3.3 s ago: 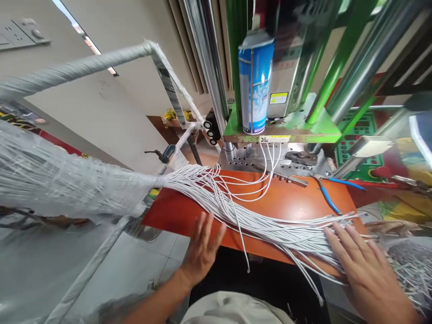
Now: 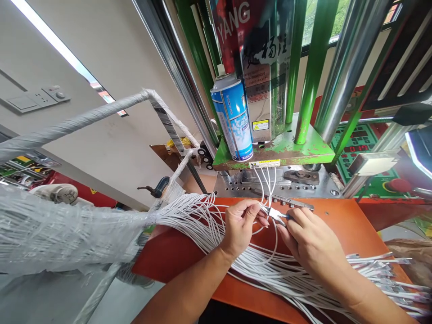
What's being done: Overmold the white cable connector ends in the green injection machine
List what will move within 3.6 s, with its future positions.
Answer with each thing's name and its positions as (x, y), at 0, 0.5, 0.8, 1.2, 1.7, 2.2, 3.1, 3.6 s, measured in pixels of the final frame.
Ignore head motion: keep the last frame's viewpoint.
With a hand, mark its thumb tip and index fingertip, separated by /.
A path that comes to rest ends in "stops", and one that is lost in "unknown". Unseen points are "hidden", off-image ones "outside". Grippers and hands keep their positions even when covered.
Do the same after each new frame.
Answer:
blue-handled cutting pliers: (282, 217) (286, 220) (290, 228) (306, 262) (319, 280) (319, 281) (326, 294) (320, 302)
single white cable with connector: (276, 236) (279, 237) (281, 238) (286, 249) (274, 241) (273, 243) (278, 255) (287, 269)
left hand: (261, 205)/(264, 209) (260, 207)/(268, 211) (263, 214)/(272, 213) (275, 234)/(279, 233) (281, 265)/(287, 251) (273, 270)/(288, 267) (297, 268)/(287, 279) (293, 260)/(288, 271)
right hand: (282, 225)/(289, 236) (284, 229)/(297, 242) (289, 237)/(301, 248) (301, 266)/(316, 287) (311, 286)/(317, 294) (310, 283)/(320, 301) (319, 300)/outside (324, 304)/outside

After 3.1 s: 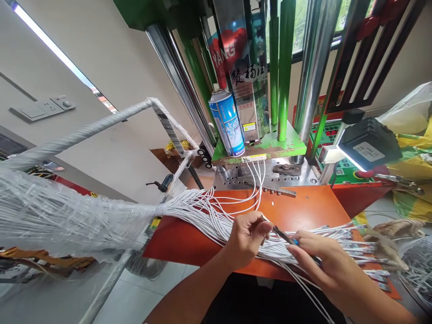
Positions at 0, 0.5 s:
single white cable with connector: (266, 230) (272, 239)
right hand: (290, 249)/(304, 269) (290, 247)/(301, 280)

